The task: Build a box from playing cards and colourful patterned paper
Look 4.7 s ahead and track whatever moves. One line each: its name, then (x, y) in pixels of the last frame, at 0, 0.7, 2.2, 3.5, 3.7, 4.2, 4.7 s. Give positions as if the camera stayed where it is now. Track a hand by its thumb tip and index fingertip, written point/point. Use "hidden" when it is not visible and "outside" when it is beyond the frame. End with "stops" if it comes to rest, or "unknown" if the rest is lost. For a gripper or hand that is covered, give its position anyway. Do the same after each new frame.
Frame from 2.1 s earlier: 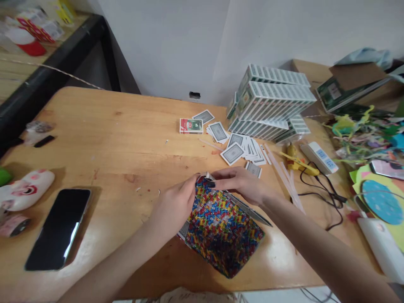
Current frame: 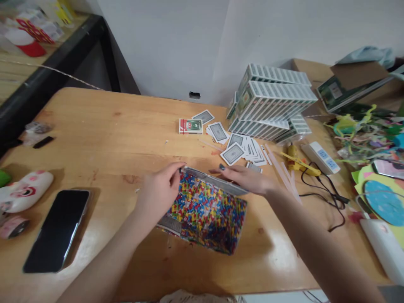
box of playing cards and colourful patterned paper: (203, 210) (214, 154) (202, 226) (206, 235) (205, 233) (203, 231) (206, 229)
left hand: (178, 173)/(184, 166) (177, 154)/(169, 126) (208, 185)/(204, 159) (206, 195)/(213, 192) (209, 194)/(217, 186) (211, 188)/(216, 182) (204, 184)/(207, 188)
right hand: (220, 170)/(213, 178) (256, 179)/(256, 145) (213, 178)/(204, 174) (219, 192)/(204, 173) (220, 192)/(202, 172) (218, 190)/(202, 172) (217, 170)/(221, 181)

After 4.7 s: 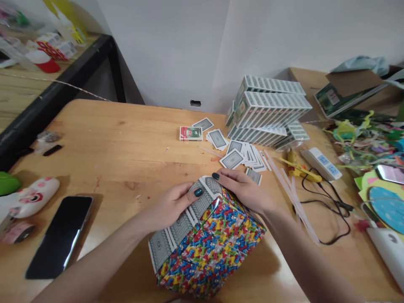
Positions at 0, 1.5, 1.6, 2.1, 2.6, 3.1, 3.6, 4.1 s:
box of playing cards and colourful patterned paper: (203, 237) (194, 238) (194, 238) (195, 237) (195, 240) (196, 236) (196, 240) (195, 242)
left hand: (202, 190)/(205, 194) (209, 178)/(192, 187) (209, 177)/(192, 187) (209, 177)/(193, 188) (212, 182)/(194, 190) (214, 180)/(197, 189) (216, 184)/(198, 193) (217, 190)/(201, 200)
right hand: (215, 177)/(219, 188) (215, 189)/(211, 187) (214, 189)/(210, 187) (216, 185)/(214, 184) (214, 190)/(216, 191) (224, 192)/(228, 198) (222, 195)/(224, 196) (225, 200)/(220, 195)

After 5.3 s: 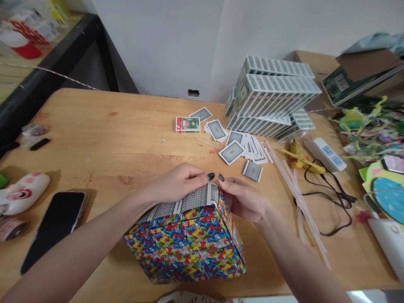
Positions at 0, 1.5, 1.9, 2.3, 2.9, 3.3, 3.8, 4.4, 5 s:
box of playing cards and colourful patterned paper: (187, 234) (189, 234) (189, 236) (187, 238) (184, 236) (183, 235) (188, 218) (185, 228) (189, 232)
left hand: (212, 178)/(199, 192) (214, 181)/(203, 196) (215, 181)/(200, 196) (217, 183)/(203, 199) (216, 182)/(201, 198) (219, 181)/(205, 197) (198, 159)/(198, 168) (204, 173)/(205, 175) (209, 181)/(209, 182)
right hand: (218, 183)/(213, 193) (220, 189)/(220, 190) (219, 193)/(218, 193) (217, 195)/(214, 197) (218, 198)/(218, 200) (216, 196)/(211, 195) (222, 175)/(219, 158) (206, 184)/(202, 167) (211, 187)/(202, 171)

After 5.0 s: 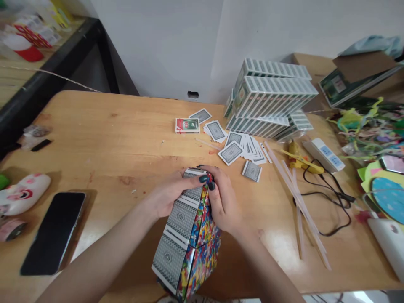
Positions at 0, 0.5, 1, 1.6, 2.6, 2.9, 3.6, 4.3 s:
box of playing cards and colourful patterned paper: (188, 231) (191, 234) (181, 222) (188, 163) (188, 164) (187, 164) (184, 165) (182, 169)
left hand: (208, 181)/(208, 181) (213, 181)/(214, 183) (216, 192)/(220, 182) (214, 209)/(223, 175) (212, 200)/(210, 182) (210, 198)/(209, 181) (207, 200)/(211, 187) (202, 200)/(217, 177)
right hand: (210, 187)/(201, 171) (217, 185)/(207, 181) (229, 176)/(223, 171) (222, 191)/(223, 189) (217, 191)/(216, 193) (221, 189)/(219, 193) (218, 191)/(217, 195) (222, 184)/(224, 183)

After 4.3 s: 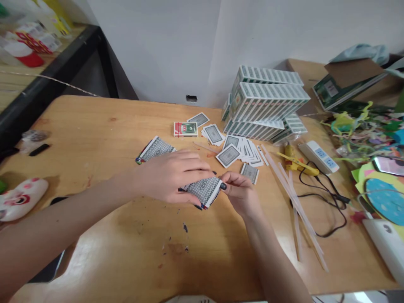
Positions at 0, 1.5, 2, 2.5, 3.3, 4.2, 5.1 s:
box of playing cards and colourful patterned paper: (180, 173) (177, 181) (176, 182) (176, 185) (177, 186) (203, 185) (201, 190)
left hand: (200, 203)/(214, 180) (204, 210)/(217, 188) (202, 210)/(215, 189) (205, 215)/(216, 194) (220, 225)/(211, 186) (167, 213)/(188, 209) (188, 168)/(193, 155)
right hand: (220, 187)/(221, 186) (225, 186)/(226, 192) (222, 189)/(222, 193) (221, 189)/(221, 193) (223, 194)/(219, 192) (185, 231)/(172, 227) (207, 153)/(201, 151)

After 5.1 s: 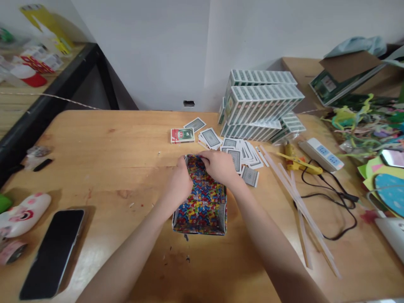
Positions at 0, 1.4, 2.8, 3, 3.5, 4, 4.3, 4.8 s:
box of playing cards and colourful patterned paper: (201, 196) (195, 202) (197, 213) (195, 216) (200, 232) (182, 210) (186, 196) (183, 206)
left hand: (186, 175)/(191, 161) (161, 187)/(162, 169) (164, 184)/(170, 178) (163, 188)/(171, 172) (172, 210)/(186, 184) (183, 206)/(192, 165) (187, 197)/(196, 171) (188, 233)/(205, 221)
right hand: (205, 158)/(199, 156) (232, 194)/(236, 195) (181, 179)/(177, 180) (182, 188)/(176, 180) (197, 218)/(188, 185) (199, 238)/(199, 179) (194, 224)/(198, 182) (180, 254)/(181, 177)

